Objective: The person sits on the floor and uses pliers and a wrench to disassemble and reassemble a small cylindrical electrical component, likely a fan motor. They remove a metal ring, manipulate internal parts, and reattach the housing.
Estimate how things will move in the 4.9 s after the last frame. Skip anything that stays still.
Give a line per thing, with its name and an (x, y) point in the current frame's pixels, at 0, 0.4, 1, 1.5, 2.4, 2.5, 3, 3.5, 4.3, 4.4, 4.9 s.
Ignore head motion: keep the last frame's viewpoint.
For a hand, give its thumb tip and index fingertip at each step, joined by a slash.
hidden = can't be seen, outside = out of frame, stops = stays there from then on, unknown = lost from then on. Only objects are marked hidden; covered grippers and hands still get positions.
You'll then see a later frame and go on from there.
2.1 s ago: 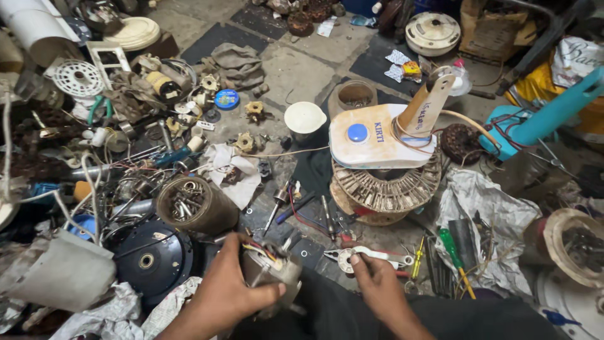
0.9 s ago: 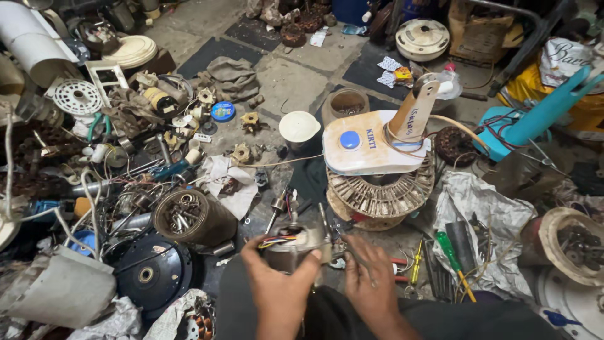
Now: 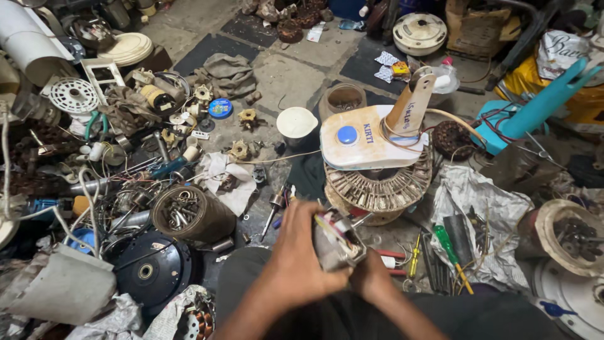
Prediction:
grey metal fan motor with coloured wires: (337, 242) (345, 214) (330, 207) (331, 197) (339, 211) (344, 213) (356, 243) (348, 245) (373, 211) (379, 199) (381, 179)
silver wrench: hidden hidden hidden (371, 205) (375, 200) hidden hidden hidden (386, 170) (389, 161) (376, 177)
left hand: (346, 268)/(322, 209) (344, 245)/(348, 181) (328, 240)/(334, 172) (334, 230)/(322, 161) (338, 244)/(313, 179) (340, 251)/(324, 189) (328, 278)/(356, 285) (323, 275)/(347, 243) (365, 233)/(372, 239) (372, 222)/(379, 224) (380, 211)/(392, 206)
right hand: (344, 263)/(335, 249) (340, 253)/(336, 253) (343, 238)/(342, 240) (365, 206)/(363, 201) (368, 209)/(365, 202) (369, 213)/(363, 202) (362, 212)/(350, 202) (359, 219)/(349, 206) (370, 177)/(359, 153) (377, 167)/(365, 146) (390, 166)/(369, 146)

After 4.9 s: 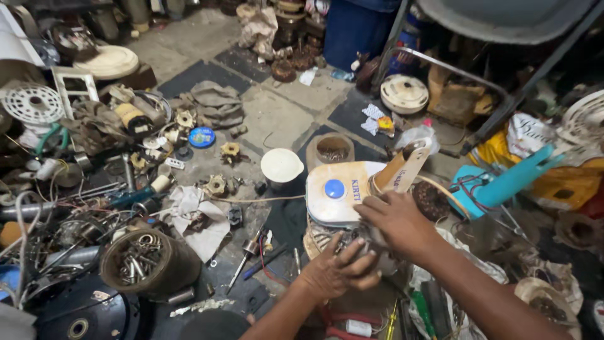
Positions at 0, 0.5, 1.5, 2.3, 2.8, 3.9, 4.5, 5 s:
grey metal fan motor with coloured wires: (366, 244) (365, 255) (356, 248) (342, 259) (344, 252) (337, 250) (336, 246) (348, 254)
silver wrench: (364, 248) (350, 257) (329, 275) hidden hidden (330, 287) (324, 283) (337, 292)
left hand: (362, 276)/(376, 275) (351, 293)/(371, 283) (363, 244)/(368, 228) (349, 236)/(353, 231) (353, 245)/(357, 229) (342, 243)/(347, 234) (342, 244)/(352, 235) (353, 247)/(357, 241)
right hand: (377, 231)/(357, 208) (364, 246)/(351, 216) (355, 267)/(352, 250) (340, 288)/(353, 257) (340, 272)/(346, 245) (338, 270)/(332, 257) (337, 275)/(326, 259) (335, 280)/(336, 258)

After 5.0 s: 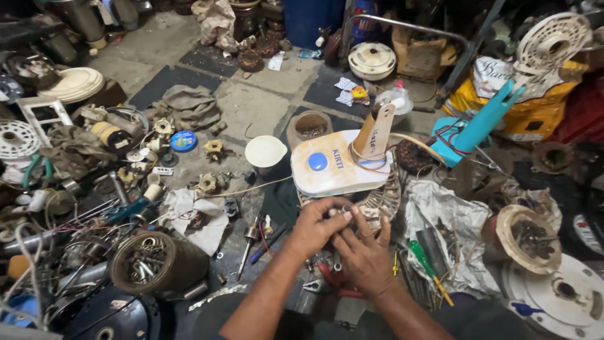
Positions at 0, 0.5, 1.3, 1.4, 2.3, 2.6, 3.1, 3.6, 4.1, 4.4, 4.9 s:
grey metal fan motor with coloured wires: (342, 222) (341, 212) (382, 226) (384, 229) (402, 221) (401, 221) (397, 213) (390, 213) (384, 210) (390, 200) (395, 200)
silver wrench: (337, 259) (332, 248) hidden hidden (345, 246) (339, 241) (339, 238) (337, 237) (338, 233) stops
small metal ring washer: (283, 288) (283, 288) (283, 288) (283, 288) (283, 288) (283, 288) (283, 288) (283, 288) (314, 256) (334, 236) (381, 189)
left hand: (344, 214)/(348, 208) (329, 205)/(332, 197) (368, 223)/(368, 208) (371, 221)/(369, 203) (395, 226)/(381, 203) (394, 221)/(383, 198) (393, 213)/(380, 193) (394, 216)/(378, 201) (393, 212)/(378, 194) (392, 204)/(381, 186) (396, 205)/(384, 186)
right hand: (333, 248)/(331, 228) (359, 238)/(366, 215) (393, 209)/(384, 210) (398, 210)/(391, 211) (416, 204)/(396, 201) (415, 205)/(397, 201) (416, 197)/(405, 199) (330, 292)/(321, 278) (301, 291)/(299, 282) (369, 305)/(370, 293) (395, 187)/(392, 180)

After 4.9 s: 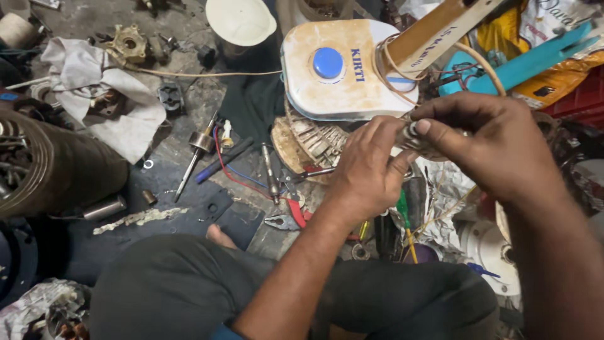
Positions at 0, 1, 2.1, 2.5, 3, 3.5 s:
grey metal fan motor with coloured wires: (415, 146) (399, 138) (406, 137) (408, 152) (374, 128) (370, 123)
silver wrench: (319, 173) (310, 169) (315, 159) (322, 176) (359, 170) (362, 172)
small metal ring washer: (413, 129) hidden hidden hidden hidden (385, 87)
left hand: (413, 154)/(406, 122) (403, 152)/(389, 99) (407, 143)/(396, 114) (408, 148)/(396, 123) (365, 100)/(348, 90) (367, 107)/(347, 91)
right hand: (423, 127)/(418, 115) (391, 225)/(386, 219) (343, 249)/(344, 239) (449, 149)/(454, 148) (422, 93)/(428, 88) (396, 88)/(406, 80)

